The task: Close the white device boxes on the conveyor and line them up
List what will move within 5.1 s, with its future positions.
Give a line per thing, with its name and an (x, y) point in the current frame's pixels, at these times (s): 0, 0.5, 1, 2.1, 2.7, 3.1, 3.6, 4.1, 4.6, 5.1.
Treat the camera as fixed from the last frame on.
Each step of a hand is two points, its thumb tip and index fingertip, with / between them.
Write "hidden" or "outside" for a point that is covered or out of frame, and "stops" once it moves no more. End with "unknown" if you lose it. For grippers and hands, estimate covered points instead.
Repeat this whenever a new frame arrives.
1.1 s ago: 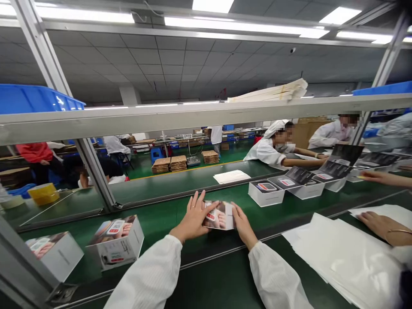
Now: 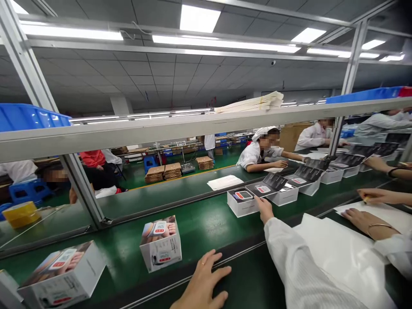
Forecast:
white device box: (242, 204) (237, 207) (204, 227) (174, 246) (122, 263) stops
white device box: (281, 193) (281, 193) (281, 193) (281, 193) (246, 205) (237, 215) (219, 222) (221, 225) (198, 239) (172, 247)
left hand: (222, 296)/(232, 269) (220, 276)/(227, 257) (212, 238)/(211, 214) (184, 250)/(189, 216) (188, 251)/(194, 223) (211, 260)/(217, 238) (212, 232)/(216, 209) (202, 239)/(209, 212) (200, 236)/(202, 210) (187, 244)/(190, 215)

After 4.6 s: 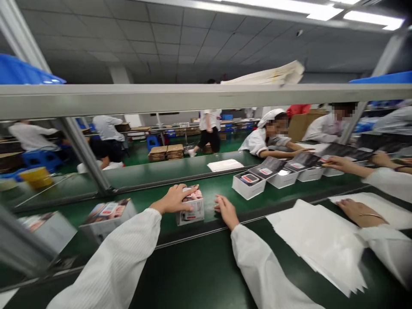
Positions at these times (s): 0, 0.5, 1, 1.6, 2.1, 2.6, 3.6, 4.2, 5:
white device box: (191, 206) (167, 211) (149, 206) stops
white device box: (248, 185) (248, 185) (234, 187) (228, 192) (222, 194) (226, 199) (158, 215) (128, 217) (128, 217)
white device box: (282, 178) (282, 178) (282, 178) (282, 178) (282, 178) (282, 178) (282, 178) (231, 187) (214, 199)
left hand: (194, 209)/(199, 187) (182, 214)/(187, 191) (174, 215)/(179, 191) (210, 202)/(217, 187) (204, 202)/(200, 189) (204, 205)/(213, 183) (170, 217)/(177, 190) (187, 213)/(191, 194) (203, 213)/(198, 195)
right hand: (218, 198)/(215, 197) (216, 201)/(213, 203) (248, 184)/(249, 184) (234, 195)/(232, 186) (221, 199)/(222, 188) (223, 193)/(218, 190) (215, 205)/(211, 206) (235, 180)/(235, 182) (218, 201)/(220, 189)

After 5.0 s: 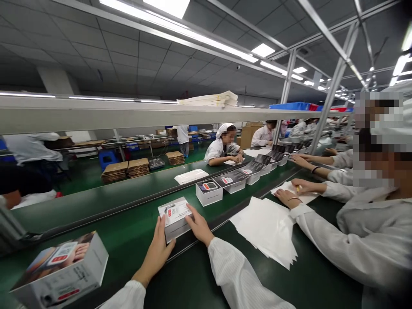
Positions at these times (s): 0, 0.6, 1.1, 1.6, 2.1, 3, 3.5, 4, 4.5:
white device box: (176, 219) (164, 224) (130, 245) hidden hidden hidden hidden hidden hidden
white device box: (209, 191) (209, 191) (192, 201) (188, 212) (166, 224) (153, 229) (128, 245) (93, 257) (93, 257)
white device box: (233, 183) (233, 183) (233, 183) (233, 183) (233, 183) (233, 183) (191, 202) (184, 210) (176, 216)
left hand: (172, 236)/(164, 216) (170, 236)/(172, 204) (148, 242)/(150, 213) (170, 229)/(174, 209) (163, 214)/(164, 194) (162, 236)/(167, 205) (144, 245)/(151, 215) (165, 232)/(168, 207) (170, 230)/(170, 209)

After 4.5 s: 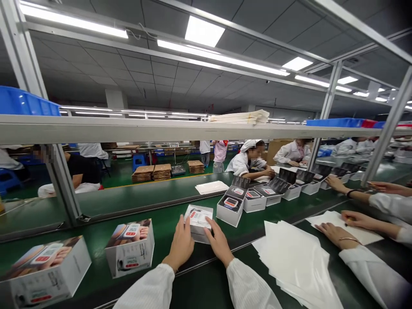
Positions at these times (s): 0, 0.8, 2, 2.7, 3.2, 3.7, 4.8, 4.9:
white device box: (199, 223) (181, 235) (10, 279) stops
white device box: (230, 209) (218, 213) (196, 223) (177, 236) (84, 256) stops
white device box: (254, 201) (254, 201) (254, 201) (254, 201) (254, 201) (201, 207) (182, 233) (178, 232)
left hand: (188, 237)/(190, 215) (180, 245)/(189, 211) (189, 242)/(190, 214) (177, 243)/(185, 210) (165, 247)/(173, 213) (183, 249)/(190, 226) (182, 247)/(190, 215) (184, 243)/(189, 207)
right hand: (206, 227)/(205, 217) (219, 216)/(217, 216) (209, 224)/(209, 215) (203, 224)/(200, 222) (211, 218)/(209, 219) (221, 200)/(219, 206) (203, 217)/(199, 217) (200, 219)/(197, 223)

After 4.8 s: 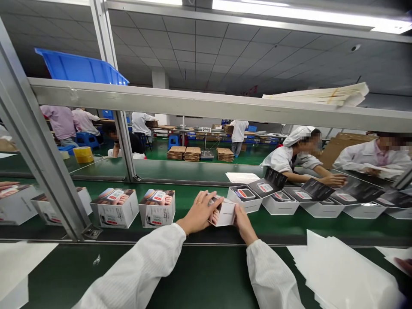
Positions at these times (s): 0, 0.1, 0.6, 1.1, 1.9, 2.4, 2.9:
white device box: (222, 212) (219, 210) (187, 212) (164, 202) stops
white device box: (245, 199) (245, 199) (233, 200) (230, 201) (206, 212) (204, 205) (204, 205)
white device box: (280, 203) (280, 203) (280, 203) (280, 203) (280, 203) (252, 196) (255, 196)
left hand: (210, 223)/(222, 198) (213, 221)/(222, 190) (193, 221)/(201, 192) (220, 213)/(224, 190) (201, 218)/(212, 192) (205, 217)/(210, 192) (223, 218)/(229, 200)
right hand: (233, 204)/(228, 203) (229, 204)/(225, 207) (248, 197)/(248, 196) (243, 208)/(239, 202) (249, 204)/(246, 203) (277, 193)/(275, 198) (244, 195)/(240, 198)

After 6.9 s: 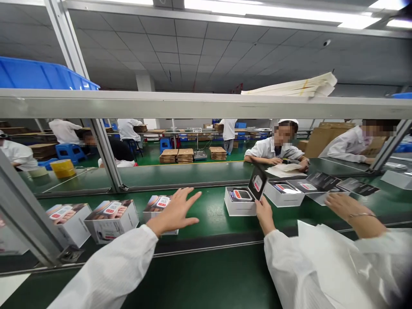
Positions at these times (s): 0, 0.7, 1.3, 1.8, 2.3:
white device box: (241, 201) (223, 209) (185, 219) (169, 217) (169, 217)
white device box: (283, 193) (283, 193) (261, 196) (252, 202) (232, 211)
left hand: (196, 220)/(201, 194) (222, 224)/(226, 196) (192, 226)/(202, 201) (213, 236)/(224, 212) (224, 220)/(228, 198)
right hand: (258, 200)/(255, 193) (237, 202)/(235, 198) (274, 199)/(281, 202) (267, 196)/(264, 201) (242, 215)/(240, 207)

